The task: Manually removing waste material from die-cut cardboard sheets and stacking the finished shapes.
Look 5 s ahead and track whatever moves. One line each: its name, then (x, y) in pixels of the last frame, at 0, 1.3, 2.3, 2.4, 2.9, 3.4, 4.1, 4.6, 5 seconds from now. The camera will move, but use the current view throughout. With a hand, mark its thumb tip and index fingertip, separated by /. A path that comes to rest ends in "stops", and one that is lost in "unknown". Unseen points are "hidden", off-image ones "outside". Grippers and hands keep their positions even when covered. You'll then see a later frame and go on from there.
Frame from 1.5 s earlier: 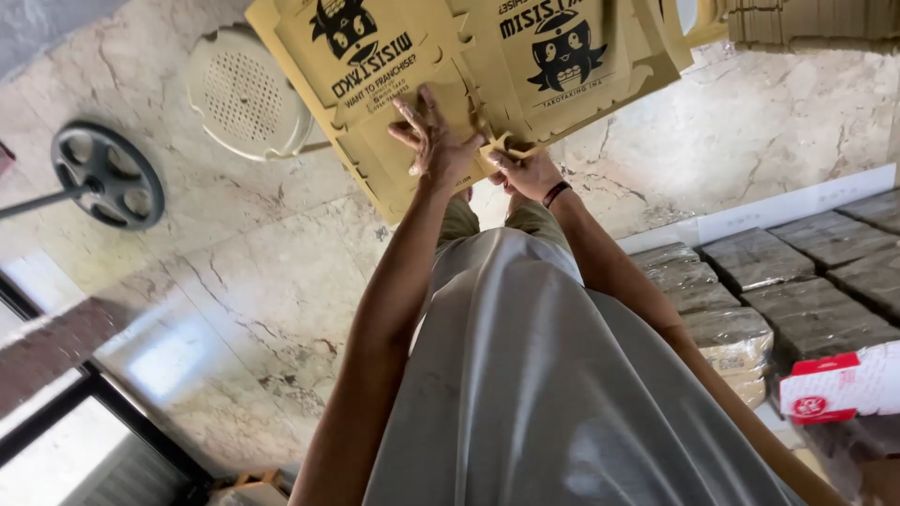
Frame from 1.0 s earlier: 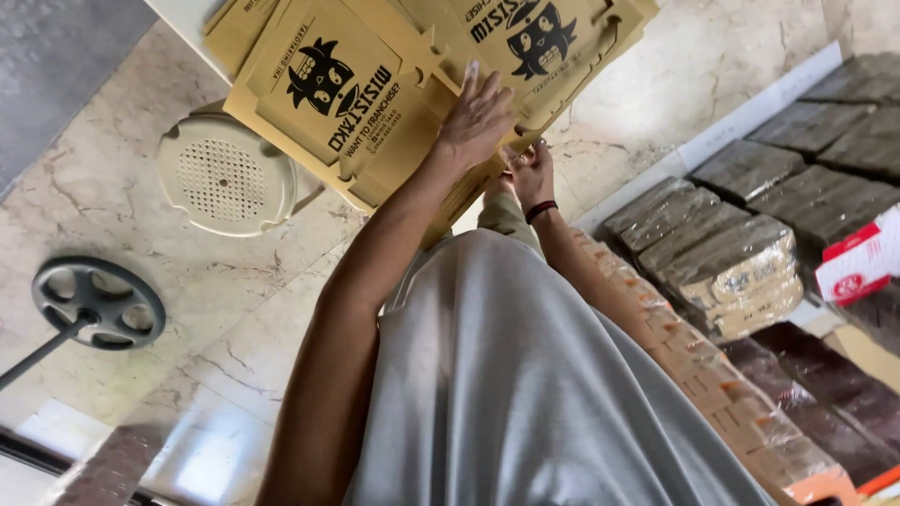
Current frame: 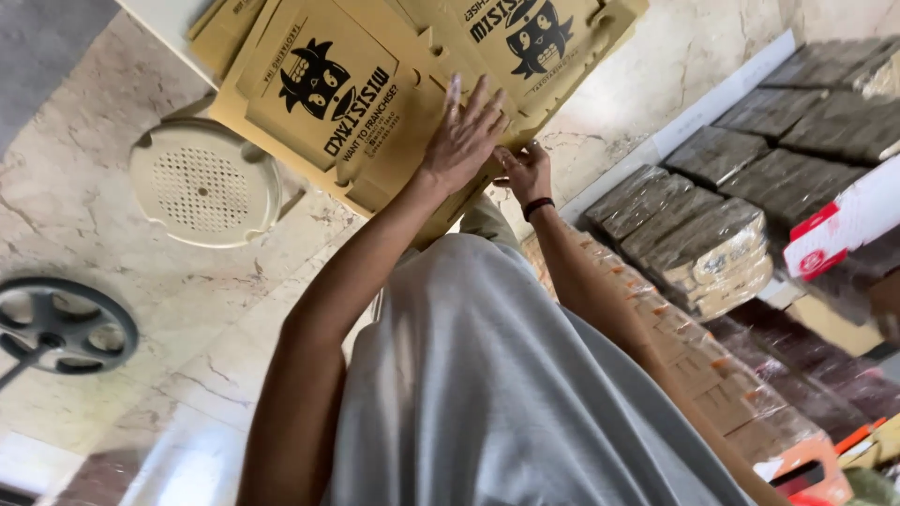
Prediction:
cardboard waste frame: (429, 63) (453, 73) (444, 89) (449, 91) (464, 104) (462, 105) (484, 146) (485, 147) (436, 83)
left hand: (480, 152)/(511, 109) (470, 157)/(447, 98) (442, 199)/(472, 152) (427, 185)/(471, 154) (404, 186)/(459, 180) (406, 200)/(461, 183) (410, 202)/(457, 173) stops
right hand: (497, 148)/(504, 148) (512, 130)/(508, 138) (459, 181)/(464, 207) (459, 179)/(462, 201) (435, 220)/(436, 232) (441, 217)/(438, 233) (429, 228)/(421, 233) (430, 220)/(434, 215) (428, 230)/(463, 210)

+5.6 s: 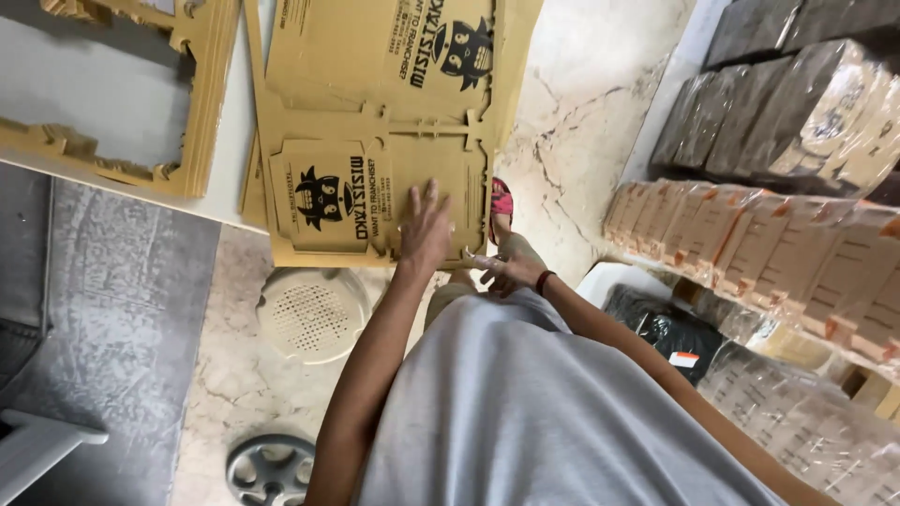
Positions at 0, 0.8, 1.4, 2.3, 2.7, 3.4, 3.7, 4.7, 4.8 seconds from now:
cardboard waste frame: (387, 126) (389, 107) (377, 105) (381, 122) (374, 115) (386, 125) (384, 119) (359, 42) (295, 13)
left hand: (449, 229)/(450, 200) (507, 37)/(497, 33) (513, 29)/(475, 19) (393, 237)/(363, 237) (407, 235)/(360, 221) (407, 255)/(386, 239) (405, 248)/(383, 233) (319, 239)/(304, 206) (258, 215)/(247, 186)
right hand: (462, 261)/(487, 224) (662, 80)/(656, 89) outside outside outside outside outside outside outside

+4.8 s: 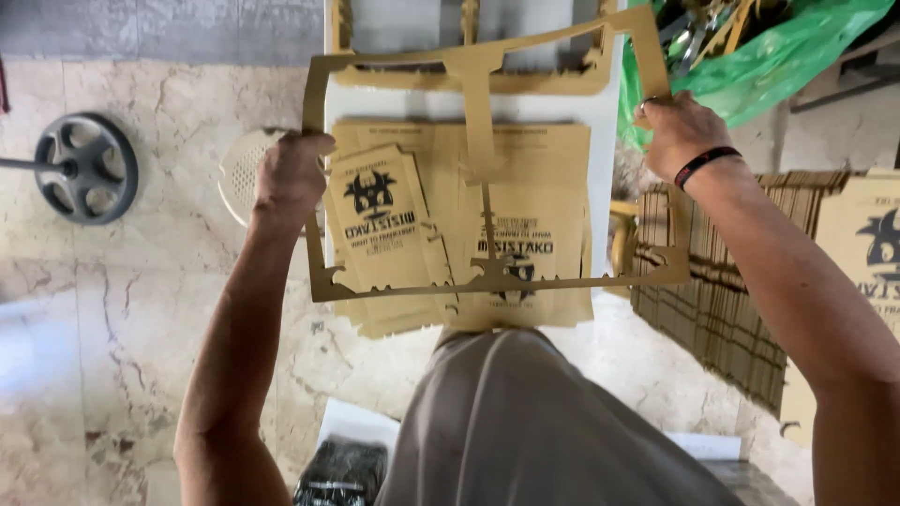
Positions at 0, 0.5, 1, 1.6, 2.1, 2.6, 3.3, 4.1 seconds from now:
cardboard waste frame: (481, 157) outside outside outside (473, 15) stops
printed cardboard box blanks: (385, 236) (385, 236) (385, 236) (385, 236) (385, 236) (392, 256) (469, 287) (857, 288)
left hand: (312, 163)/(336, 148) outside outside outside (359, 252)/(312, 247) (369, 321)/(358, 329) (434, 361)/(433, 333) (818, 316)/(769, 279)
right hand: (664, 145)/(640, 122) outside outside outside (482, 237)/(483, 215) (452, 290)/(459, 267) (510, 338)/(524, 312) outside

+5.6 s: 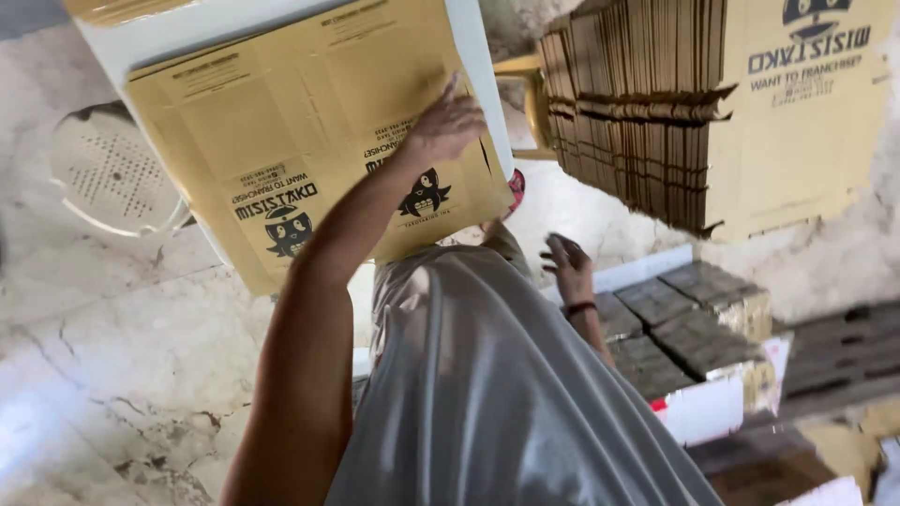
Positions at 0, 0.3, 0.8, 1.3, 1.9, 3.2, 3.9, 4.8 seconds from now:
intact printed cardboard sheets: (321, 141) (298, 122) (298, 124) (305, 130) (333, 170) (293, 180) (260, 155) (149, 127)
torn printed cardboard sheet: hidden hidden hidden hidden hidden hidden (373, 195) (314, 184)
left hand: (457, 138)/(481, 133) (441, 136)/(463, 125) (448, 123)/(456, 126) (422, 132)/(449, 106) (230, 284)/(225, 268) (324, 298)/(319, 257) (255, 249)/(251, 245) (51, 203)/(59, 168)
right hand: (554, 240)/(550, 235) (474, 205)/(489, 187) (467, 188)/(486, 172) (445, 193)/(445, 187) (447, 219)/(452, 219) (418, 253)/(437, 236) (384, 234)/(385, 251) (396, 276)/(395, 278)

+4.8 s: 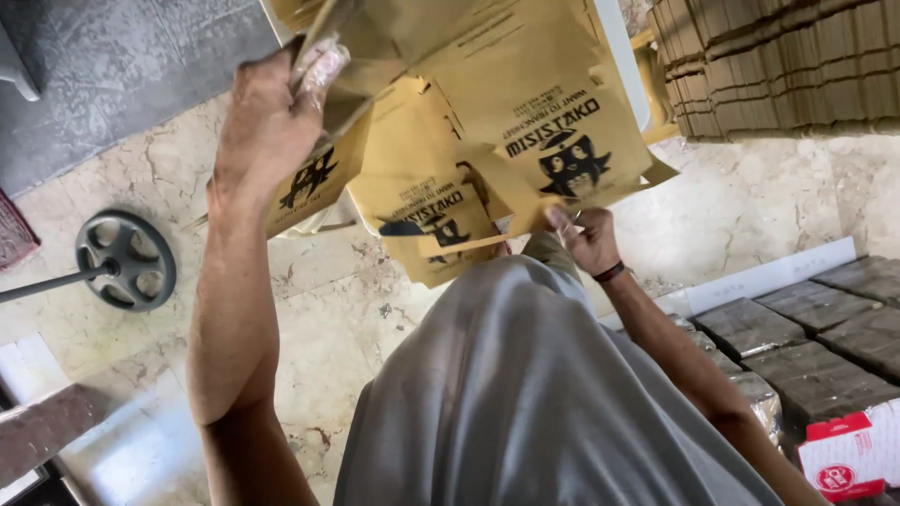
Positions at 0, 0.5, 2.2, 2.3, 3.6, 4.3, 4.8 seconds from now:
intact printed cardboard sheets: (345, 91) (392, 95) (370, 111) stops
torn printed cardboard sheet: (471, 134) (536, 168) (653, 112) (544, 138) (470, 163) (477, 163) (475, 151)
left hand: (312, 97)/(320, 68) (375, 139)/(373, 108) (506, 196)/(498, 174) (446, 184)/(430, 154) (509, 155)/(523, 108) (470, 131)/(514, 96) (469, 129)/(511, 94)
right hand: (550, 218)/(546, 226) (673, 268)/(682, 304) outside (769, 173)/(768, 170) (580, 214)/(557, 214) (550, 203)/(529, 210) (537, 194)/(515, 202)

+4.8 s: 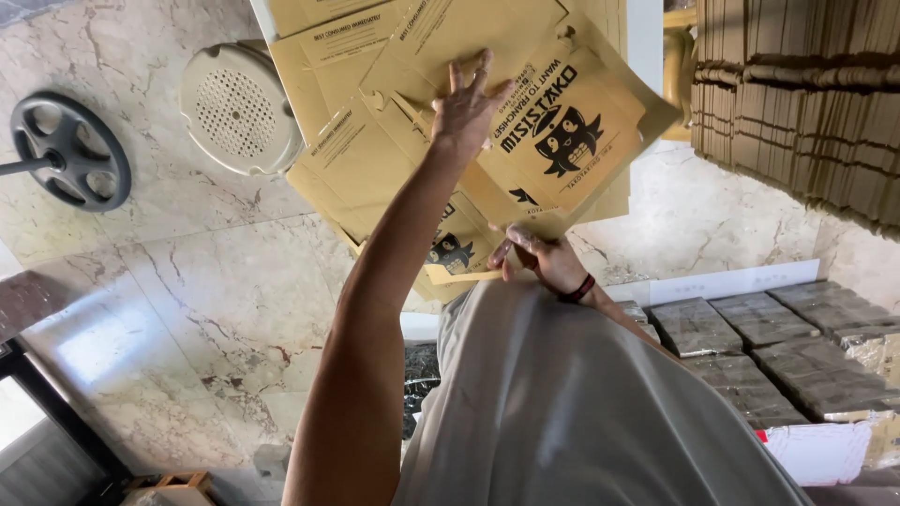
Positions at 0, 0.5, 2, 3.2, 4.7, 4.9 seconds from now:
torn printed cardboard sheet: (457, 148) (442, 133) (462, 136) stops
left hand: (458, 110)/(514, 75) (473, 106)/(512, 87) (523, 98)/(567, 26) (514, 103)/(562, 40) (546, 126)/(561, 38) (524, 109)/(563, 40)
right hand: (512, 225)/(488, 224) (693, 129)/(630, 131) (678, 108)/(687, 105) (675, 94)/(673, 90) (671, 108)/(675, 96) (703, 87)/(700, 75)

